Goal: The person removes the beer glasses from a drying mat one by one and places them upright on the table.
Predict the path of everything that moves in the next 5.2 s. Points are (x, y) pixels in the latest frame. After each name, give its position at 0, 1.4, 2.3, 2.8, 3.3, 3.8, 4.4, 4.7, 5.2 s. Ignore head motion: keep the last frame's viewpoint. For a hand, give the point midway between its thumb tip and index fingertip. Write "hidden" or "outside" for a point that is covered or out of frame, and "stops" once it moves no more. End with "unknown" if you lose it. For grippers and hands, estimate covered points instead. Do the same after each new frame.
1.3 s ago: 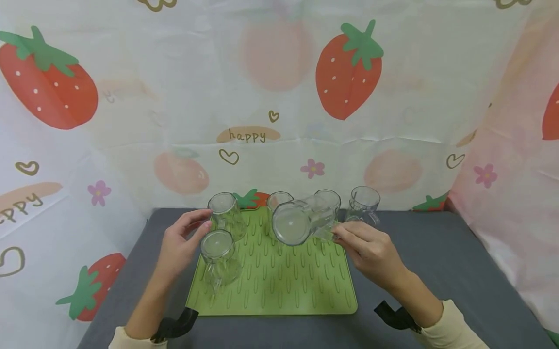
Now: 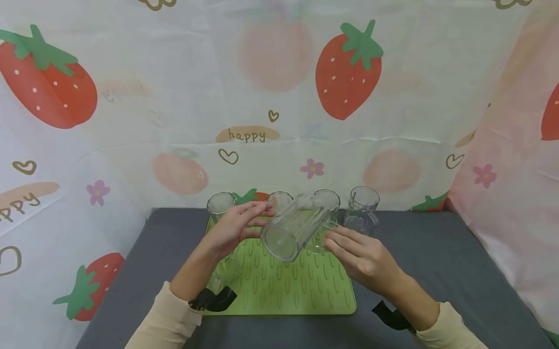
clear beer glass with handle: (296, 227) (289, 237) (288, 231) (285, 229) (285, 233) (283, 234) (282, 239) (283, 241) (286, 244)
left hand: (267, 203) (283, 213) (281, 212) (278, 214) (276, 217) (273, 219) (272, 224) (273, 228) (277, 233)
right hand: (320, 239) (314, 245) (314, 245) (313, 240) (314, 233) (319, 229) (320, 224) (319, 226) (318, 232)

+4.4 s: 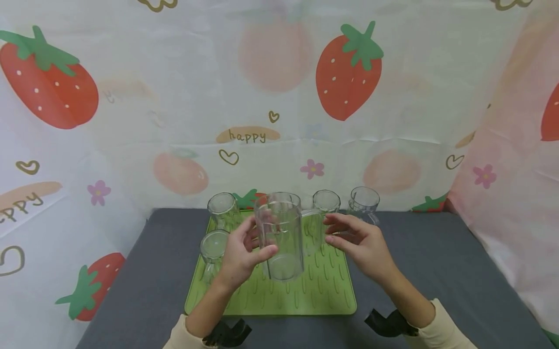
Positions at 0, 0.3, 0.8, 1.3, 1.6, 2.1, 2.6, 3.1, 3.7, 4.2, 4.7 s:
clear beer glass with handle: (282, 239) (283, 241) (286, 245) (287, 245) (288, 245) (289, 245) (292, 243) (300, 236) (318, 214) (332, 200) (349, 188)
left hand: (272, 224) (274, 228) (278, 233) (278, 233) (279, 234) (280, 233) (282, 233) (275, 233) (247, 229) (222, 234) (202, 240)
right hand: (320, 224) (319, 226) (318, 232) (318, 234) (317, 234) (319, 233) (322, 233) (330, 227) (347, 212) (359, 203) (373, 195)

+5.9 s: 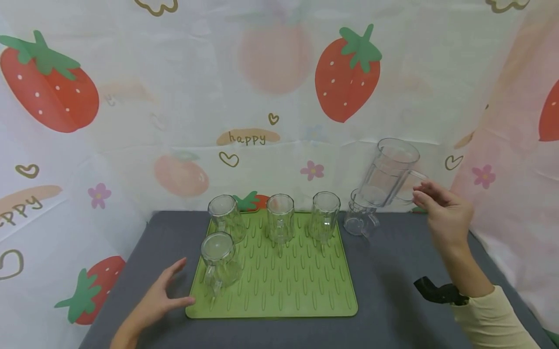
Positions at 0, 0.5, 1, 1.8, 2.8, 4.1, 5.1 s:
clear beer glass with handle: (387, 174) (395, 173) (402, 176) (410, 182) (397, 203) (390, 211) (391, 210)
left hand: (195, 269) (200, 276) (202, 282) (204, 286) unknown
right hand: (402, 185) (408, 186) (413, 189) (416, 196) (400, 213) (388, 226) (389, 221)

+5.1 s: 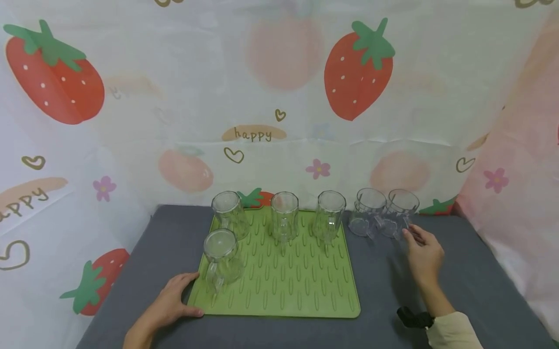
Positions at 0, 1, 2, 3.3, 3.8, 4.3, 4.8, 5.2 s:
right hand: (395, 223) (334, 227) (259, 248) (212, 275) (207, 278) (213, 278) (227, 274) (234, 270)

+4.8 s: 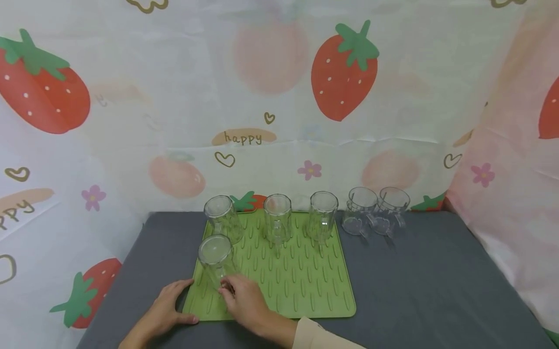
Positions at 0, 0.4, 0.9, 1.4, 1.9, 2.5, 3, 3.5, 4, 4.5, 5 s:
clear beer glass with handle: (219, 262) (221, 261) (224, 260) (225, 259) (228, 260) (233, 264) (246, 263) (262, 250) (277, 239) (296, 227) (305, 226)
right hand: (221, 279) (228, 274) (237, 267) (242, 261) (246, 258) (254, 257) (266, 257) (283, 245) (298, 239) (318, 230) (327, 231)

